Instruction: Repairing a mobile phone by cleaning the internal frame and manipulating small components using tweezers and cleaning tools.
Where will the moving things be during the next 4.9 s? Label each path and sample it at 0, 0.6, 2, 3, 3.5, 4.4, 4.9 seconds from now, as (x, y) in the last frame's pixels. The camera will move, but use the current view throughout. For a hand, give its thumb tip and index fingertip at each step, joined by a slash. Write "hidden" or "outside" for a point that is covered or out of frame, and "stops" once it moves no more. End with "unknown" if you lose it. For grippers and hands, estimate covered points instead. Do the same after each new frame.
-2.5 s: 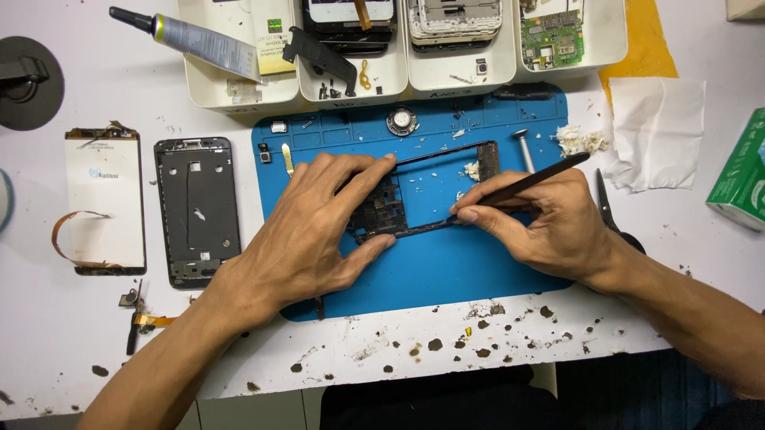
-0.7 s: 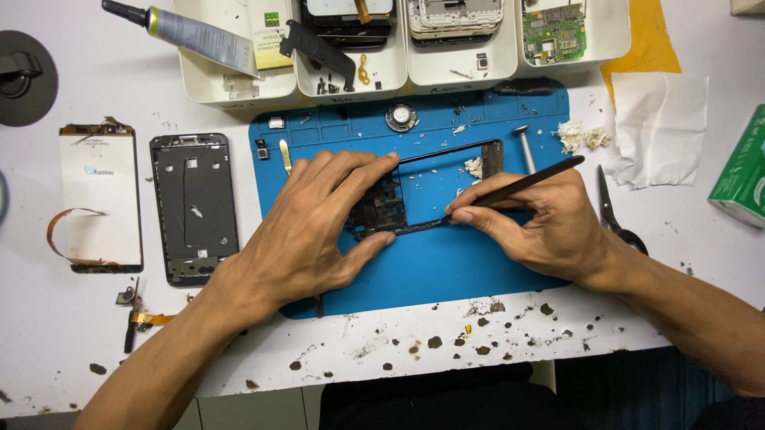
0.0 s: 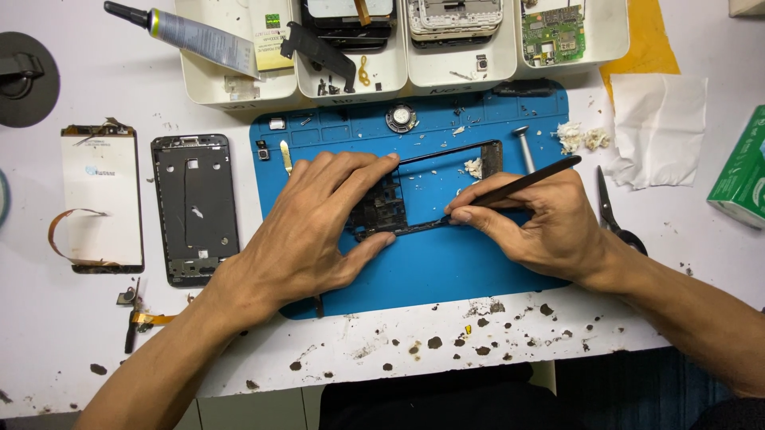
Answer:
black phone mid-frame: (427, 191) (427, 192) (437, 200) stops
black tweezers: (514, 186) (520, 185) (510, 274) (502, 281) stops
left hand: (391, 239)/(394, 158) (391, 239)/(397, 160) (390, 236)/(403, 176) stops
right hand: (452, 214)/(453, 205) (458, 211)/(457, 206) (460, 253)/(466, 232) (456, 257)/(454, 242) stops

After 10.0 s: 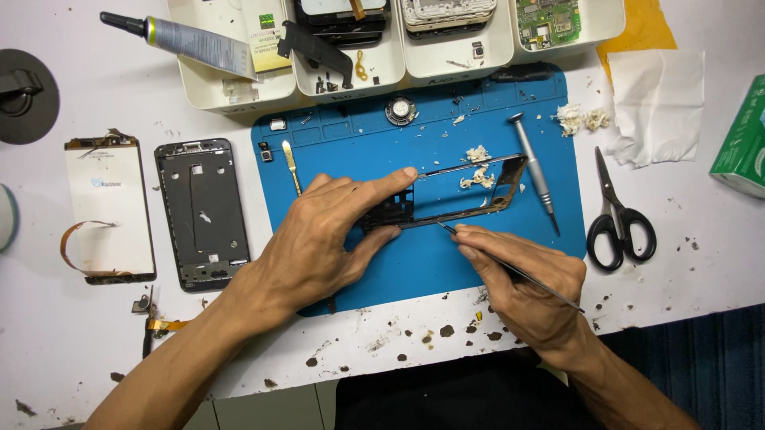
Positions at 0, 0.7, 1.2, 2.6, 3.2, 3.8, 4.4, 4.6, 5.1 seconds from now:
black phone mid-frame: (442, 193) (443, 194) (442, 196) (437, 196) (433, 202) (426, 197) (429, 191) (432, 196) (415, 219)
black tweezers: (512, 268) (516, 265) (515, 267) (517, 263) (555, 253) (663, 90) (518, 174) (525, 178) (562, 196)
left hand: (398, 232)/(407, 173) (397, 233)/(408, 172) (397, 233)/(408, 172) (398, 237)/(406, 167) (397, 240)/(401, 157) (332, 187)/(303, 198) (378, 227)/(363, 163) (377, 215)/(368, 177) (357, 190)/(366, 176)
right hand: (462, 247)/(463, 232) (467, 244)/(467, 229) (464, 249)/(464, 234) (466, 248)/(470, 229) (499, 250)/(488, 229) (589, 109)/(559, 115) (492, 226)/(494, 133) (490, 228)/(503, 145) (508, 214)/(504, 188)

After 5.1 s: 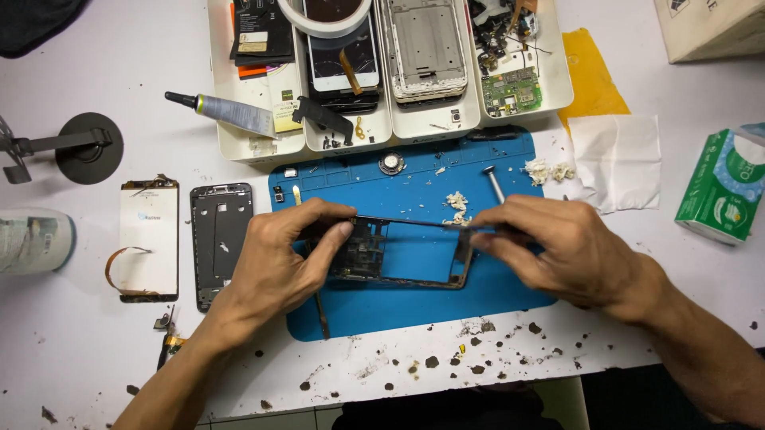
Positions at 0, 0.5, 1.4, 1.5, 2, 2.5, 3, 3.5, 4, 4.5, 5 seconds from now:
black phone mid-frame: (397, 252) (386, 258) (386, 266) (386, 266) (386, 266) (386, 266) (381, 269) (385, 266) (405, 268) stops
black tweezers: (520, 235) (510, 230) (459, 219) (466, 213) (472, 204) (439, 223) (408, 213) (438, 210) (456, 201) (442, 247) (449, 251)
pile of white tissue scraps: (457, 208) (457, 208) (457, 208) (457, 208) (457, 208) (457, 208) (452, 191) (453, 182) stops
left hand: (347, 226)/(355, 215) (354, 209)/(366, 191) (312, 222)/(317, 205) (314, 220)/(325, 208) (372, 267)/(365, 226) (383, 346)/(376, 208) (372, 341)/(366, 233) (375, 342)/(374, 229) (389, 333)/(386, 228) (372, 279)/(355, 233) (388, 326)/(381, 218)
right hand: (476, 250)/(472, 227) (477, 229)/(482, 222) (463, 216)/(435, 205) (476, 210)/(448, 205) (506, 194)/(479, 192) (465, 226)/(460, 245) (422, 212)/(417, 225) (465, 206)/(459, 222) (483, 198)/(467, 206) (457, 261)/(453, 231) (460, 259)/(470, 232)

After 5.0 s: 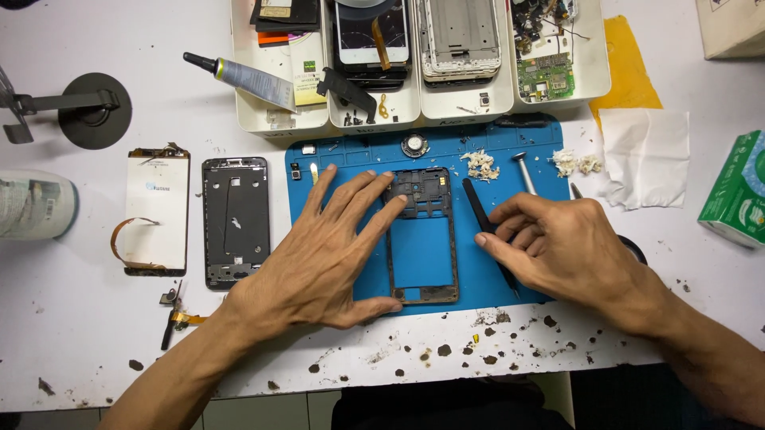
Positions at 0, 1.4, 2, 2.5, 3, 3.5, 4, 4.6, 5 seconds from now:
black tweezers: (490, 234) (543, 331) stops
white tissue sheet: (644, 158) (644, 158) (643, 176) (539, 223) (523, 219) (518, 239) (496, 223) (487, 230) (485, 247)
black-handled scissors: (610, 236) (610, 236) (610, 236) (610, 236) (610, 236) (610, 236) (610, 236) (623, 237) (745, 195)
left hand: (406, 311)/(405, 200) (293, 167)/(278, 167) (583, 269)/(577, 88) (565, 231)/(530, 218) (535, 233)/(515, 179) (531, 264)/(553, 230) (473, 226)/(537, 209) (503, 257)/(536, 200) (503, 268)/(538, 216)
right hand: (481, 246)/(492, 219) (611, 218)/(629, 157) (720, 187)/(691, 176) (592, 224)/(583, 161) (587, 186)/(565, 207) (568, 211)/(547, 182) (606, 275)/(621, 216) (631, 268)/(636, 185) (745, 240)/(689, 161)

